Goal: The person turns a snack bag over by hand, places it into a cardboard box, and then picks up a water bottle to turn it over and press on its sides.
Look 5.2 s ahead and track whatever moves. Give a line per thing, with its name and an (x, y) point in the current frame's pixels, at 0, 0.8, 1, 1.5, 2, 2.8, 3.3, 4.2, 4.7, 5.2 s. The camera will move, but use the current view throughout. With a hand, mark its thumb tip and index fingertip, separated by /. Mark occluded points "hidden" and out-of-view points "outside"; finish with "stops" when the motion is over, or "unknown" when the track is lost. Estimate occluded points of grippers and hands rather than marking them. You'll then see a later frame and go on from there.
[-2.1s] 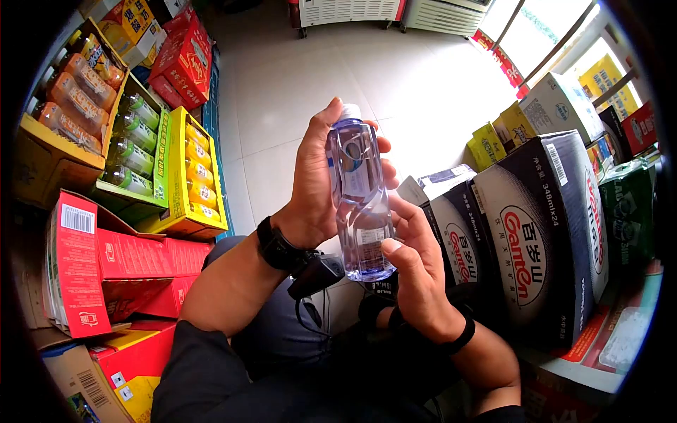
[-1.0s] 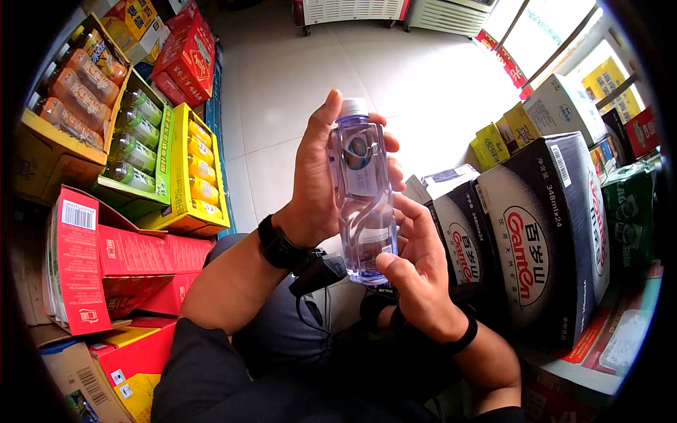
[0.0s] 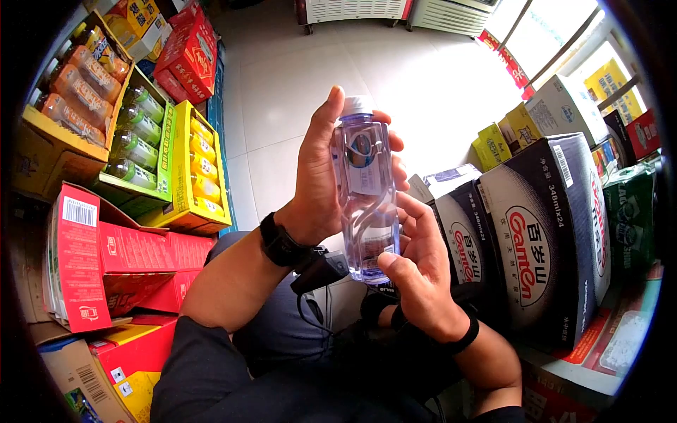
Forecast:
right hand: (383, 255)/(393, 195) (377, 258)/(390, 193) (377, 260)/(390, 193) (378, 257)/(389, 192) (379, 259)/(388, 191) (382, 259)/(386, 191) (382, 263)/(387, 189) (377, 262)/(389, 189) (373, 264)/(389, 187) (373, 265)/(389, 188)

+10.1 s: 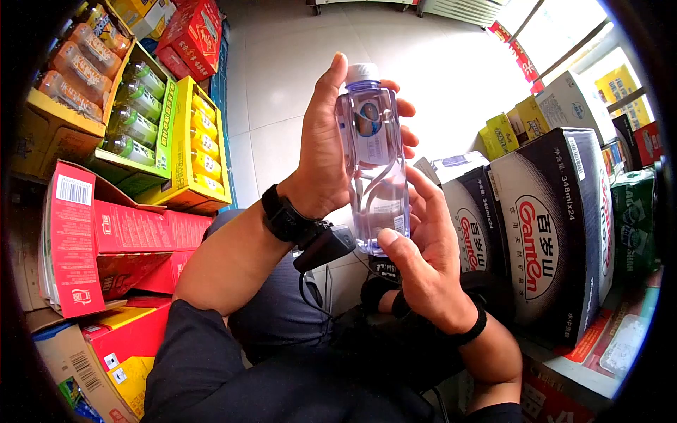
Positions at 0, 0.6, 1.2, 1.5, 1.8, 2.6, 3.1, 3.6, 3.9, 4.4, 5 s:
clear Ganten water bottle with white cap: (374, 160) (374, 160) (374, 160) (374, 160) (375, 162) (375, 164) (375, 164) (390, 167) (399, 172) (402, 186) (402, 190)
right hand: (386, 233)/(404, 167) (385, 234)/(404, 167) (380, 243)/(403, 168) (367, 250)/(403, 165) (361, 250)/(402, 166) (357, 252)/(401, 169) (360, 248)/(403, 168) (416, 225)/(399, 174) (443, 207)/(378, 194) (422, 198)/(382, 198) (435, 186)/(377, 197)

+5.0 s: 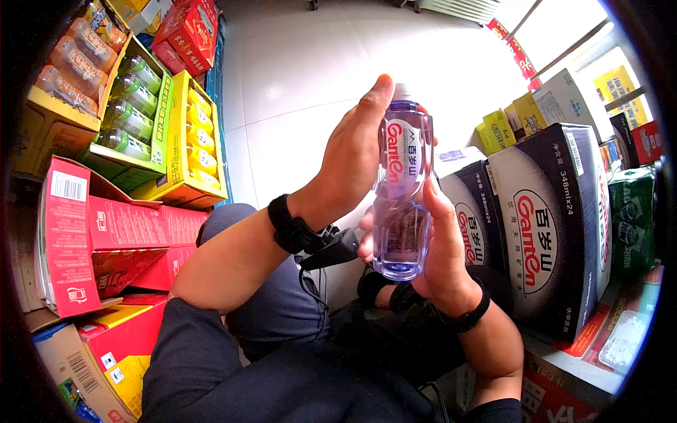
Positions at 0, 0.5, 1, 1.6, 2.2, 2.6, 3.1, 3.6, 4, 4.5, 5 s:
clear Ganten water bottle with white cap: (403, 182) (420, 182) (421, 207) (420, 210) (419, 217) (420, 207) (411, 153) (426, 126) (459, 151) (479, 176) (478, 175)
left hand: (377, 76)/(425, 111) (451, 206)/(441, 151) (458, 224)/(454, 176) (446, 153)/(443, 130) (455, 188)/(447, 131) (443, 168)/(440, 129) (401, 73)/(405, 82) (426, 97)/(430, 113) (457, 134)/(463, 131) (480, 164)/(469, 150) (470, 143)/(479, 155)
right hand: (437, 178)/(377, 189) (383, 219)/(391, 182) (387, 219)/(400, 171) (429, 218)/(386, 199) (443, 211)/(379, 203) (433, 186)/(389, 197) (415, 175)/(391, 182) (463, 152)/(432, 139) (486, 161)/(480, 132) (516, 158)/(463, 144) (509, 159)/(463, 152)

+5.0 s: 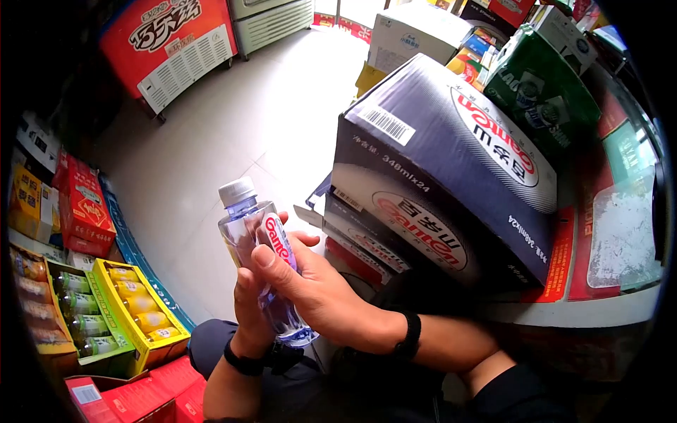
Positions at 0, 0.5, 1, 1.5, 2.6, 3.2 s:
clear Ganten water bottle with white cap: (268, 262) (264, 277) (266, 280) (266, 280) (268, 279) (264, 283)
left hand: (234, 250)/(282, 222) (208, 271)/(272, 230) (211, 260)/(279, 230) (224, 260)/(273, 228) (226, 270)/(260, 229) (220, 272)/(265, 227)
right hand: (258, 250)/(244, 253) (265, 273)/(245, 263) (280, 245)/(247, 251) (281, 240)/(249, 253) (285, 236)/(249, 250) (265, 247)/(244, 254)

